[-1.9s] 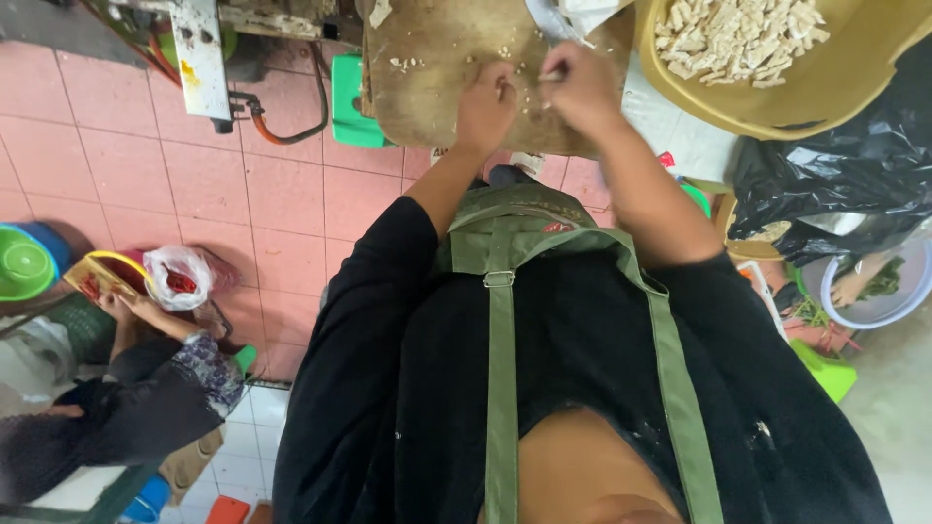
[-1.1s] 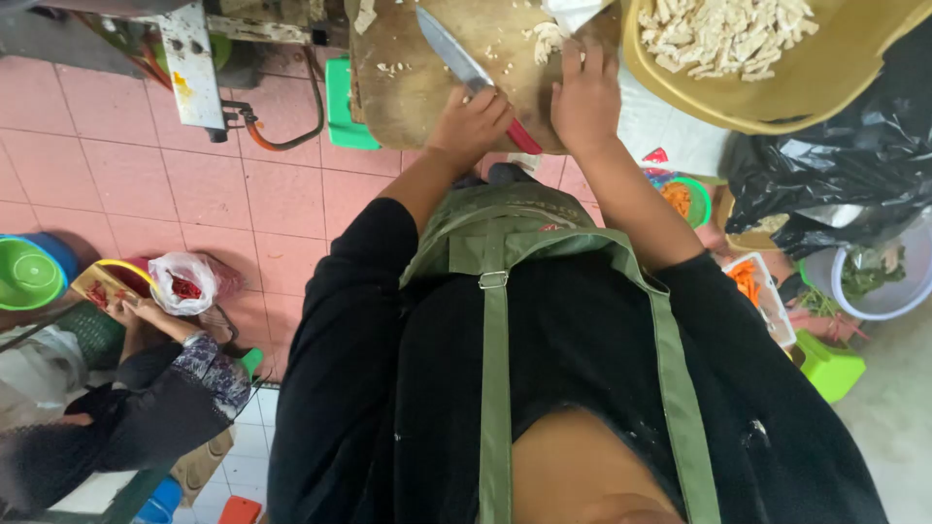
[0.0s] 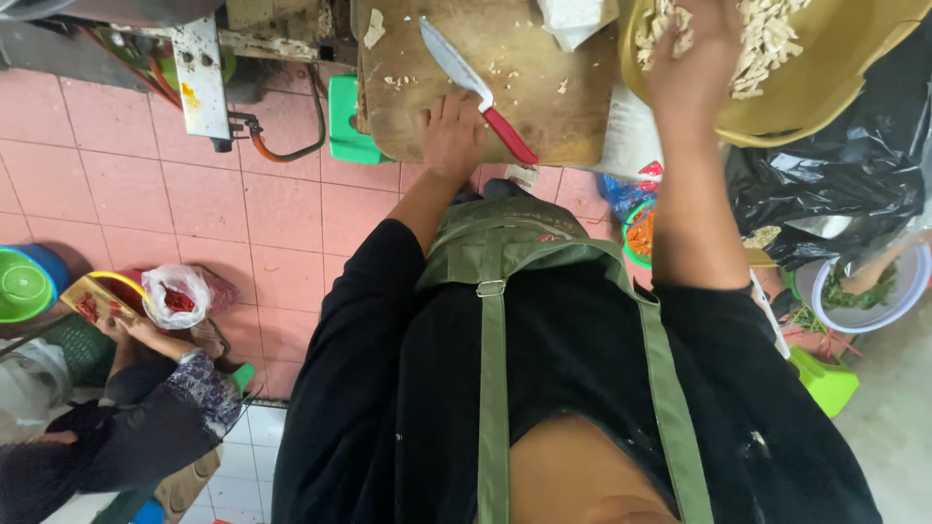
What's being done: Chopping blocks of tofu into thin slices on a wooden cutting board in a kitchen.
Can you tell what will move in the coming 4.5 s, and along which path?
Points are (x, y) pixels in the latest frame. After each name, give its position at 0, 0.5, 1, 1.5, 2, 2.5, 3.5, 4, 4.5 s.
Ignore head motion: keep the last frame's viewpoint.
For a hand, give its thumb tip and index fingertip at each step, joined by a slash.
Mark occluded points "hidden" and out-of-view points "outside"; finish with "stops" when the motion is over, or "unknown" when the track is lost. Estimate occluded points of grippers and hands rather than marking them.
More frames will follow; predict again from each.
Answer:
red-handled knife: (479, 95) (479, 95) (439, 122) (419, 150) (392, 149) (382, 133) (390, 139) (385, 156) (376, 159)
white tofu block: (571, 23) (492, 60) (391, 103) (436, 101) stops
left hand: (479, 122)/(479, 95) (484, 49)/(477, 34) (394, 94)/(374, 90) (435, 97)/(397, 82) (442, 97)/(407, 85) stops
right hand: (672, 28)/outside (498, 95)/(522, 27) (513, 131)/(513, 110) (499, 142)/(510, 135) (488, 151)/(504, 146) (475, 142)/(485, 129) (480, 147)/(492, 134) (490, 145)/(502, 136) (479, 151)/(492, 140)

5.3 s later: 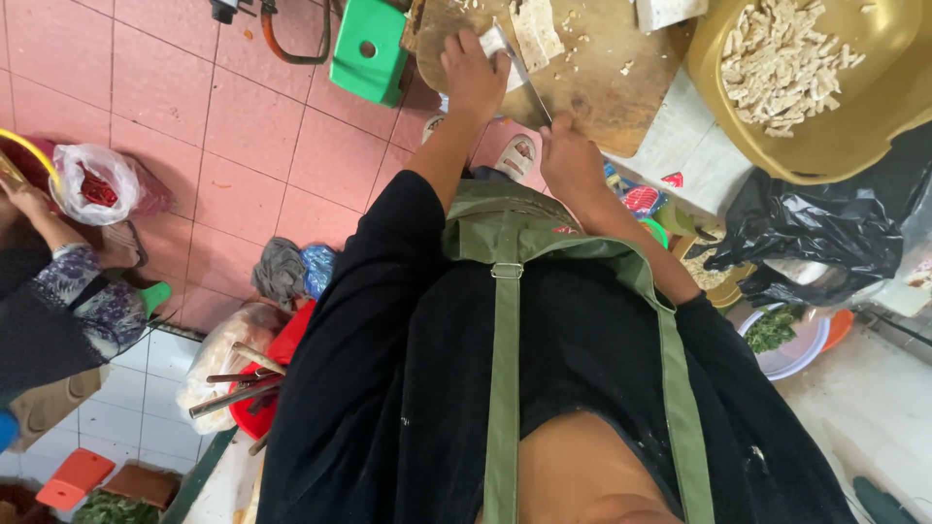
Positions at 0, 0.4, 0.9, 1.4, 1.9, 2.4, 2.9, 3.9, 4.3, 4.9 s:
red-handled knife: (536, 98) (521, 83) (536, 94) (521, 88) (531, 89) (527, 90) (541, 94) (535, 93) (531, 99) (533, 109)
right hand: (542, 131)/(558, 129) (523, 116)/(535, 106) (544, 127)/(557, 128) (528, 116)/(539, 107) (539, 124)/(553, 123) (537, 119)/(546, 109) (547, 130)/(562, 129) (544, 133)/(559, 128) (539, 136)/(556, 131) (547, 144)/(561, 138)

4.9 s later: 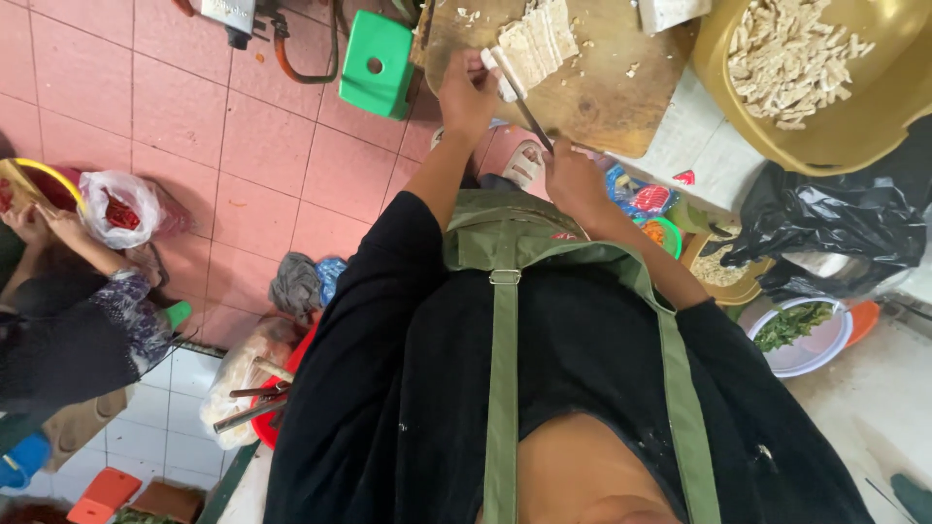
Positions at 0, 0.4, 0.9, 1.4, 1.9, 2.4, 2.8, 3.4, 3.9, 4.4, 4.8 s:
red-handled knife: (530, 118) (530, 113) (526, 117) (527, 120) (599, 60) (572, 31) (561, 25) (521, 31) (540, 55) (552, 67) (540, 73)
white tofu block: (497, 73) (500, 75) (499, 78) (503, 79) (521, 51) (515, 41) (494, 55) (487, 44) (498, 41) (512, 46) (513, 53)
stack of tofu slices: (548, 35) (548, 35) (548, 35) (548, 35) (552, 30) (546, 24) (578, 20) (577, 33) stops
left hand: (498, 70)/(480, 56) (499, 73)/(482, 61) (499, 76)/(484, 66) (502, 74)/(488, 66) (540, 58)/(487, 51) (530, 67)/(476, 56) (501, 68)/(462, 58) (499, 56)/(466, 52) (532, 64)/(479, 38) (488, 68)/(494, 15) (516, 79)/(502, 27)
right hand: (544, 152)/(558, 146) (541, 145)/(555, 142) (527, 140)/(541, 139) (533, 146)/(544, 135) (576, 86)/(597, 85) (541, 51)/(569, 38) (552, 60)/(577, 45) (519, 57)/(534, 58) (535, 95)/(559, 74) (553, 105)/(561, 95) (548, 111)/(555, 96)

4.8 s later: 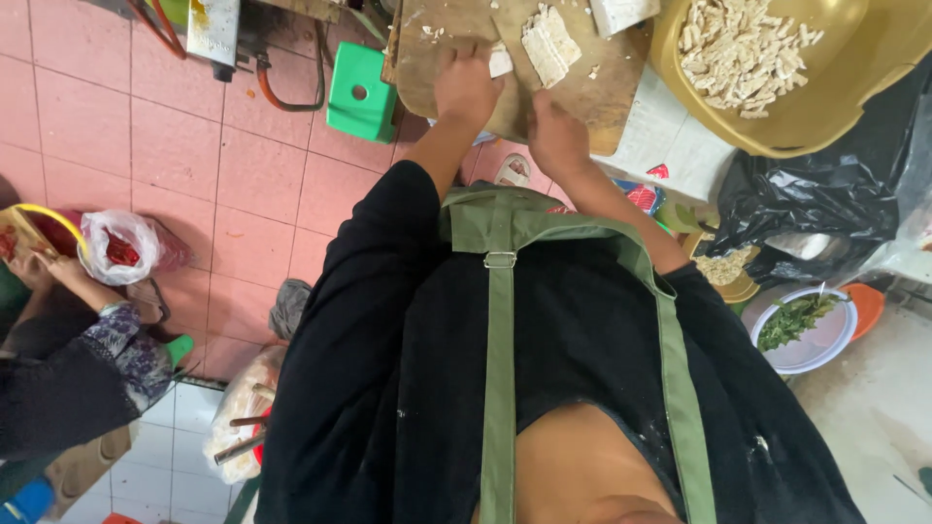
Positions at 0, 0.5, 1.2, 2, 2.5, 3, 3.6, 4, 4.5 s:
white tofu block: (498, 60) (512, 57) (509, 54) (516, 47) (508, 51) (507, 52) (507, 59) (512, 59) (505, 52)
left hand: (503, 84)/(485, 36) (513, 77)/(503, 41) (516, 60)/(498, 42) (513, 57)/(498, 40) (512, 60)/(496, 41) (513, 60)/(490, 38) (512, 82)/(498, 37) (511, 80)/(504, 37) (514, 56)/(492, 40)
right hand: (536, 111)/(541, 96) (545, 114)/(554, 102) (540, 114)/(554, 110) (541, 112)/(551, 111) (540, 128)/(546, 113) (536, 138)/(551, 124) (548, 120)/(559, 117) stops

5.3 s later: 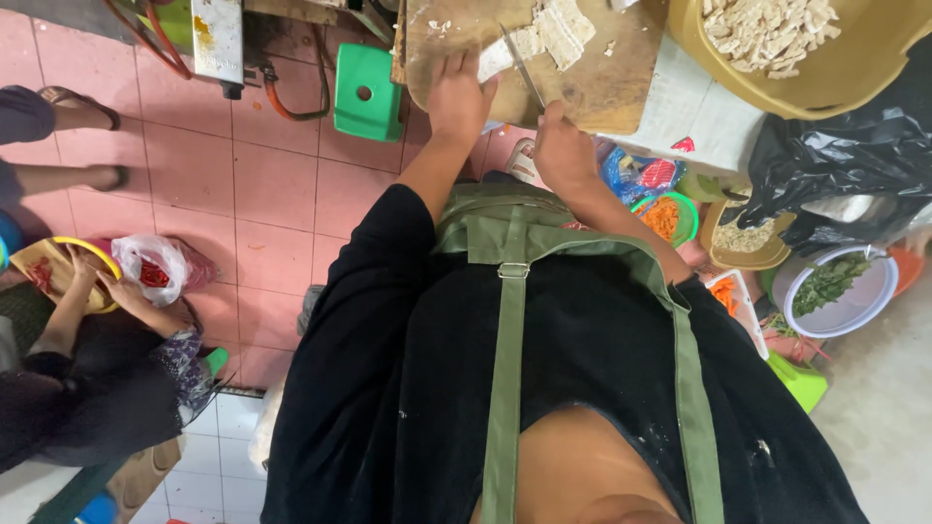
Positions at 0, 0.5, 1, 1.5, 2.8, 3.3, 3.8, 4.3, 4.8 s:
red-handled knife: (529, 83) (524, 80) (522, 87) (524, 87) (512, 99) stops
white tofu block: (494, 58) (487, 57) (485, 56) (486, 54) (482, 63) (475, 66) stops
left hand: (497, 80)/(475, 39) (498, 71)/(478, 37) (494, 60)/(473, 44) (494, 60)/(473, 44) (482, 66)/(470, 50) (481, 70)/(466, 62) (482, 71)/(470, 64) stops
right hand: (540, 119)/(552, 118) (537, 120)/(549, 118) (524, 140)/(545, 123) (533, 134)/(547, 122) (531, 143)/(537, 123) (531, 143)/(540, 130) (532, 132)/(542, 125) (526, 145)/(539, 130) (530, 137)/(543, 127)

